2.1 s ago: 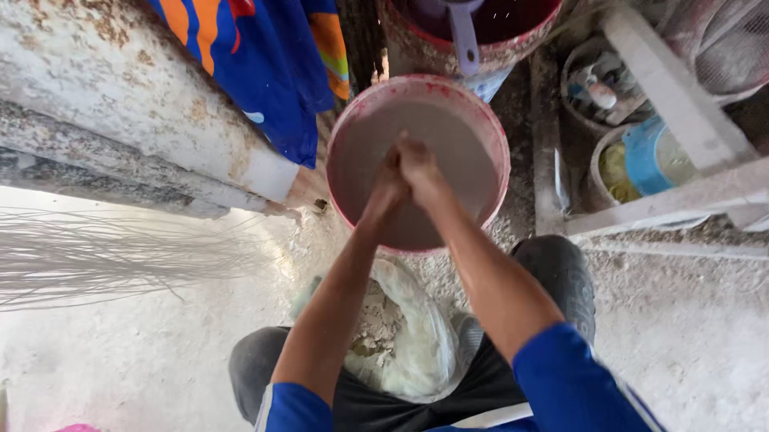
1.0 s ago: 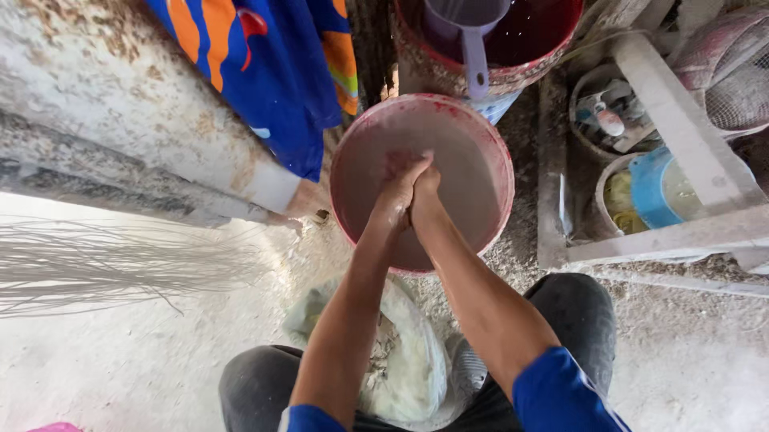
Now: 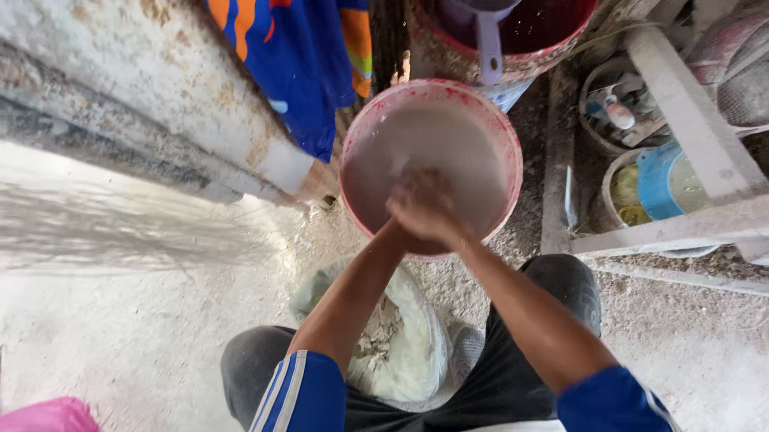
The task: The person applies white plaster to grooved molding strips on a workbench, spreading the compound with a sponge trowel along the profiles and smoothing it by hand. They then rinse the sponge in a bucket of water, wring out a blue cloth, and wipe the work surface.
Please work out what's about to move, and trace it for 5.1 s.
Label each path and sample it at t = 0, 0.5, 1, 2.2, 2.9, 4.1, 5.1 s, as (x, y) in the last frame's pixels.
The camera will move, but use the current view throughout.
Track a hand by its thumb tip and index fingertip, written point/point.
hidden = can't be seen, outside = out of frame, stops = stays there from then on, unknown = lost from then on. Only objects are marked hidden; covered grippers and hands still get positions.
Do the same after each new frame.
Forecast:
left hand: (431, 166)/(448, 160) (410, 120)/(431, 109) (473, 212)/(423, 194) (377, 187)/(388, 174) (461, 131)/(430, 110) unknown
right hand: (390, 213)/(387, 207) (412, 139)/(421, 122) (404, 130)/(393, 138) (346, 82)/(371, 68) unknown

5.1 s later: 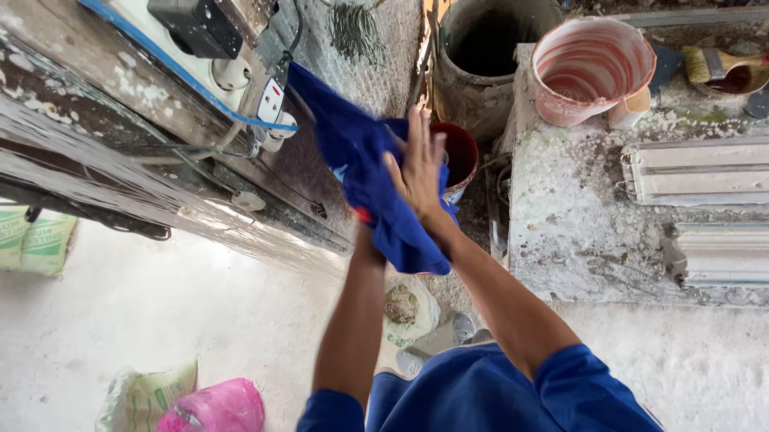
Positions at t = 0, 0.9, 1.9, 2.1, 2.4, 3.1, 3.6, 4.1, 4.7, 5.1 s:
blue patterned cloth: (370, 178) (373, 177) (349, 178) (369, 155) (362, 216) (387, 160) (356, 179) (347, 179) (322, 175) (322, 175)
left hand: (397, 158)/(397, 147) (380, 148)/(381, 139) (381, 165)/(377, 157) (386, 209)/(387, 204) (382, 203)/(375, 192) (395, 209)/(398, 194) (386, 212)/(391, 198) (406, 322)/(404, 315) (434, 380)/(431, 373) (521, 409)/(514, 400)
right hand: (392, 161)/(410, 122) (388, 141)/(372, 147) (344, 165)/(357, 155) (374, 142)/(384, 129) (358, 270)/(395, 222) (398, 169)/(397, 165) (380, 192)/(395, 179) (399, 213)/(402, 190) (511, 353)/(513, 349) (688, 430)/outside

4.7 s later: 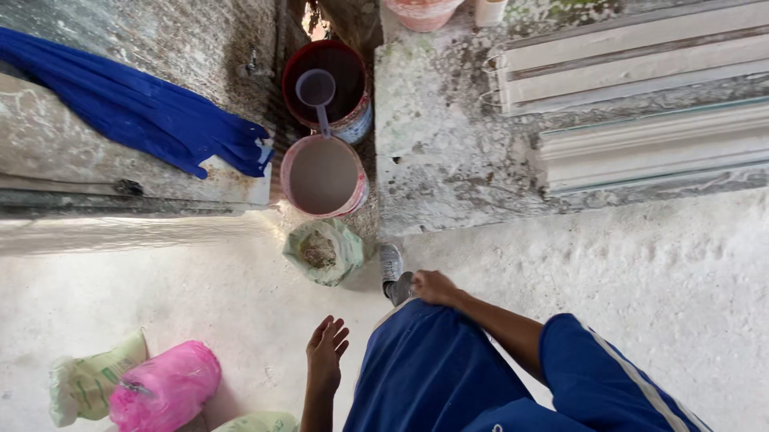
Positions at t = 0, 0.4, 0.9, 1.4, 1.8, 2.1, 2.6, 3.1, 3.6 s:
small putty knife: hidden outside outside outside outside (680, 27) (556, 206) (465, 215) (458, 228)
gray rectangular scraper plate: hidden hidden outside outside outside outside outside (603, 65) (432, 204)
left hand: (330, 324)/(333, 316) (414, 333)/(413, 324) (462, 309)/(458, 303) (639, 152)/(624, 148) (674, 83)/(653, 84) (662, 51)/(650, 60) (544, 210)/(547, 219) (461, 222)/(466, 222) (462, 220)/(470, 228)
right hand: (404, 284)/(409, 279) (558, 322)/(565, 325) (670, 225)/(655, 240) (703, 2)/outside (693, 13)/(695, 1) (686, 64)/(684, 36) outside (599, 110)/(604, 87) (462, 215)/(455, 208)

